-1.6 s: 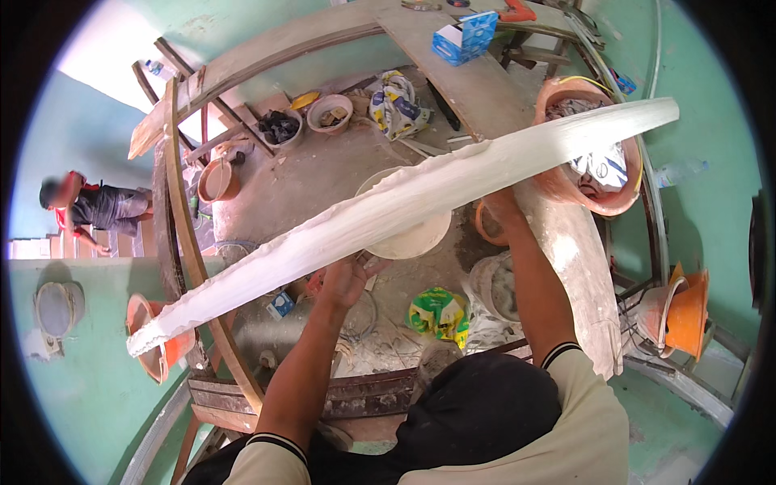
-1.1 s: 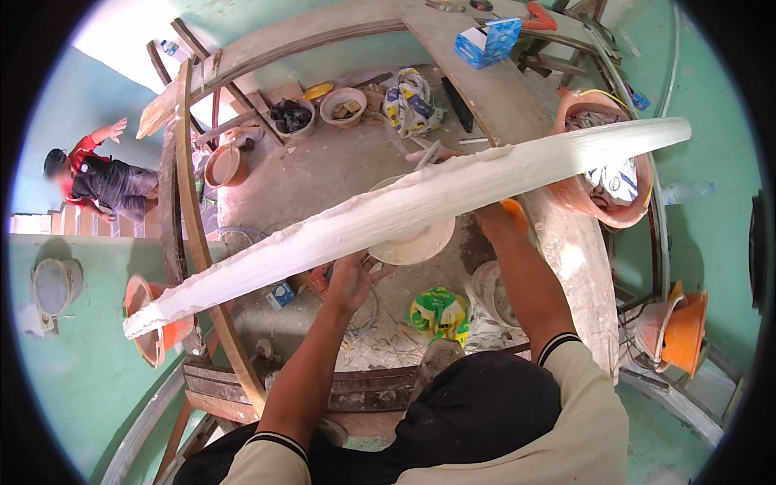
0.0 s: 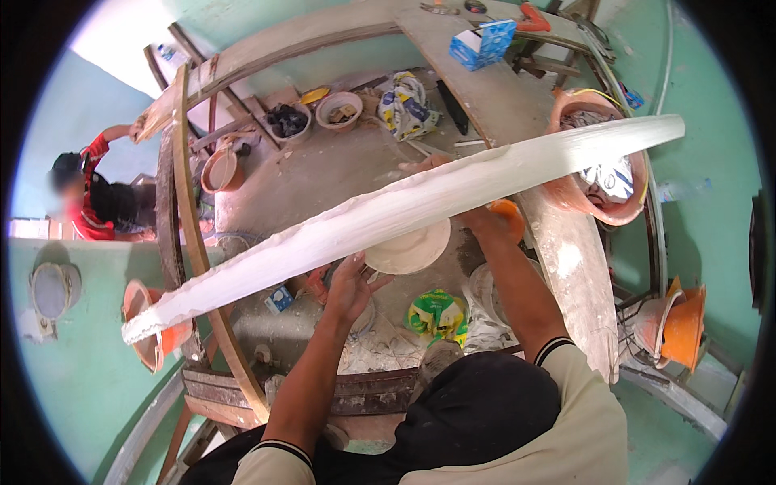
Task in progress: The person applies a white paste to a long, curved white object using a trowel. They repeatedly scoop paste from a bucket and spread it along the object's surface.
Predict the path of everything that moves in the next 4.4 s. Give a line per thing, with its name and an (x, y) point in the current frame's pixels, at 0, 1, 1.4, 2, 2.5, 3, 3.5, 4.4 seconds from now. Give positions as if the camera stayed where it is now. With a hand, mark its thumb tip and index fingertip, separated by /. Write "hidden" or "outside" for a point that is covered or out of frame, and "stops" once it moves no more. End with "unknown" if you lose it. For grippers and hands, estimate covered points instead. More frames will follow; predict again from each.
small white tub of paste: (407, 240) (517, 251) (574, 267) (585, 277) (582, 268) stops
putty knife: (421, 150) (542, 270) (552, 307) (592, 306) (587, 291) (530, 194) (482, 198) (456, 203)
left hand: (360, 252)/(371, 243) (486, 272)/(479, 239) (548, 291)/(543, 251) (564, 269)/(565, 266) (520, 249)/(520, 255) (338, 259)/(350, 258) (346, 318)/(344, 317) (253, 369)/(257, 358)
right hand: (423, 193)/(420, 168) (548, 295)/(553, 291) (554, 321)/(548, 327) (585, 320)/(578, 324) (582, 304)/(575, 305) (515, 209)/(513, 204) (466, 226)/(476, 216) (441, 226)/(455, 219)

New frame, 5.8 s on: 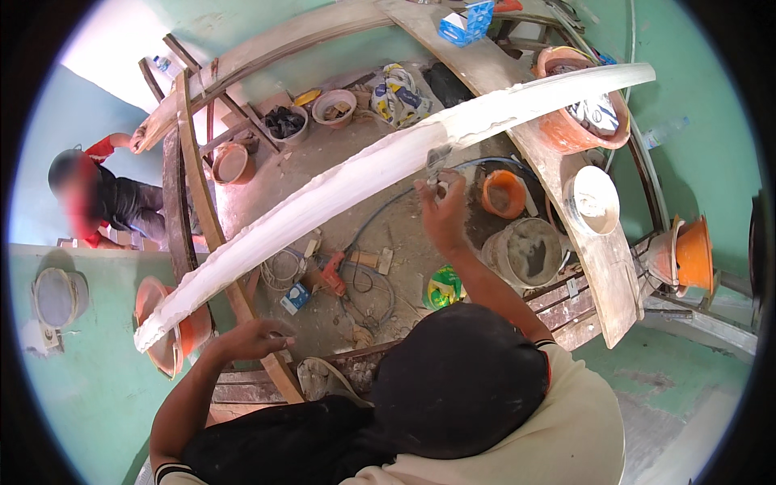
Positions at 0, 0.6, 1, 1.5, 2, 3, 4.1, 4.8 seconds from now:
putty knife: (435, 167) (412, 187) (379, 211) (369, 207) (364, 231) (469, 172) (583, 201) (594, 219)
left hand: (290, 344)/(291, 336) (292, 349)/(291, 340) (291, 354)/(289, 345) (290, 353)/(287, 343) (289, 356)/(287, 346) (301, 352)/(302, 346) (566, 249)/(567, 216) (446, 332)/(440, 321)
right hand: (418, 185)/(434, 176) (391, 211)/(410, 196) (367, 236)/(385, 220) (372, 236)/(369, 228) (374, 256)/(373, 246) (464, 189)/(479, 185) (600, 198)/(601, 197) (599, 225)/(592, 222)

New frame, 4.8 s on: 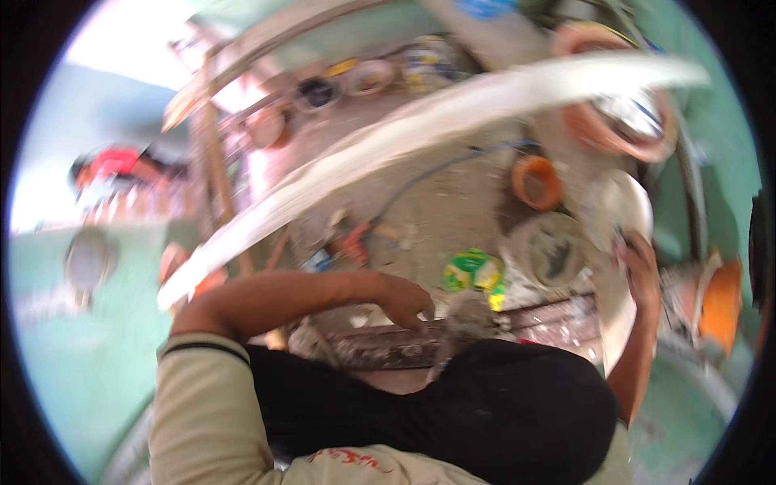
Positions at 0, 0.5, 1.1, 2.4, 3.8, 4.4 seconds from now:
putty knife: (616, 238) (354, 222) (341, 219) (307, 228) (285, 247) (279, 252)
left hand: (423, 330)/(425, 316) (292, 338)/(292, 332) (284, 360)/(285, 353) stops
right hand: (619, 247)/(613, 241) (362, 252)/(354, 238) (340, 236)/(345, 227) (302, 243)/(309, 233) (288, 263)/(292, 252) (289, 264)/(290, 250)

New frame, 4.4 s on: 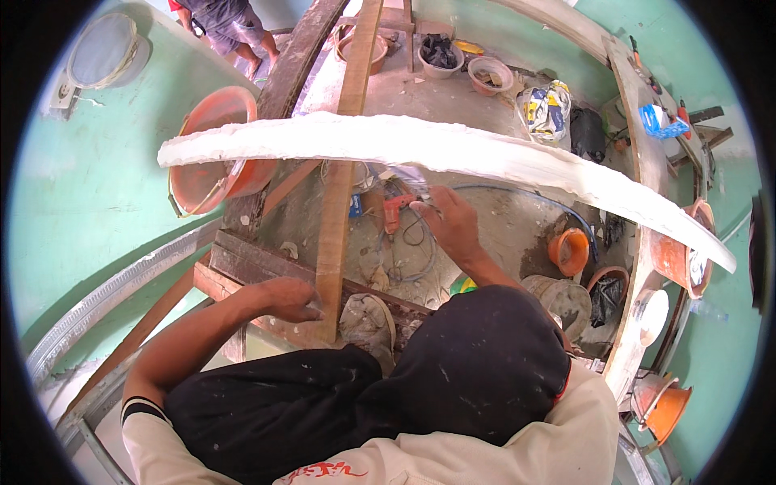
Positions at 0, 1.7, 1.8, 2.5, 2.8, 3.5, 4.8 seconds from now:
putty knife: (413, 186) (620, 219) (613, 216) (594, 220) (618, 275) (642, 319) (662, 321)
left hand: (319, 317)/(313, 308) (387, 278)/(379, 268) (387, 278)/(379, 268) (385, 273)/(371, 260) (460, 296)/(458, 279) (611, 311)/(610, 294) (647, 320)/(665, 295)
right hand: (419, 207)/(431, 193) (602, 226)/(602, 227) (596, 228)/(596, 228) (584, 232)/(574, 225) (614, 299)/(608, 295) (651, 326)/(649, 327) (664, 330)/(659, 331)

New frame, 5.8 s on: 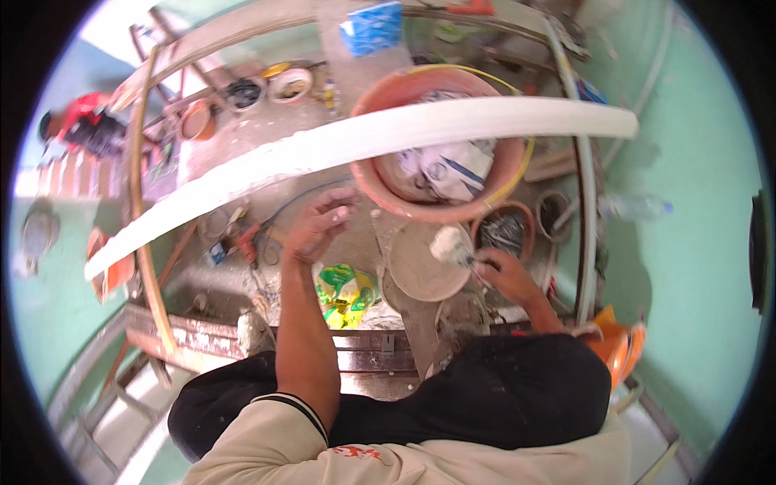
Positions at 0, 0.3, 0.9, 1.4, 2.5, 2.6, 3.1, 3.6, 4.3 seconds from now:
long white plaster molding: (327, 145) (314, 150) (328, 150) (272, 159) (296, 163) (295, 161) (295, 159) (300, 157) (321, 155)
putty knife: (461, 253) (497, 243) (501, 206) (523, 183) (271, 121) (283, 116) (375, 92) (311, 103) (440, 84)
left hand: (346, 210)/(352, 191) (335, 167)/(333, 151) (322, 154)/(293, 148) (294, 153)/(257, 149) (292, 169)/(264, 153) (288, 172)/(262, 155) (278, 174)/(249, 156) (276, 180)/(238, 163) (272, 179)/(240, 164)
right hand: (477, 268)/(473, 265) (508, 255)/(502, 250) (519, 228)/(508, 222) (535, 162)/(524, 148) (303, 148)/(281, 163) (313, 144)/(292, 152) (398, 104)/(375, 95) (363, 139)/(339, 131) (467, 98)/(449, 83)

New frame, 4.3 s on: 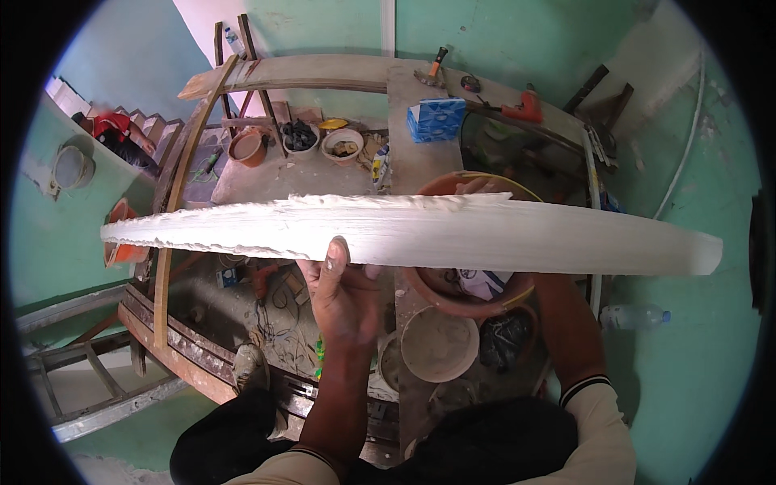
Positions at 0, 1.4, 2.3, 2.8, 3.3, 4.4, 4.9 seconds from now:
long white plaster molding: (370, 230) (374, 229) (391, 223) (391, 225) (447, 225) stops
small white tub of paste: (439, 343) (439, 343) (439, 343) (439, 343) (439, 343) (516, 333) (487, 365)
putty knife: (487, 196) (463, 167) (502, 281) (514, 331) (465, 341) (496, 364) (519, 362)
left hand: (337, 245)/(306, 219) (328, 248)/(291, 219) (343, 235)/(311, 213) (372, 233)/(350, 217) (344, 257)/(353, 248) (491, 364)/(487, 328) (466, 356)/(463, 333)
right hand: (506, 214)/(494, 197) (483, 192)/(480, 174) (573, 253)/(576, 240) (538, 339)/(538, 330) (493, 352)/(488, 346) (502, 379)/(502, 379) (527, 378)/(518, 377)

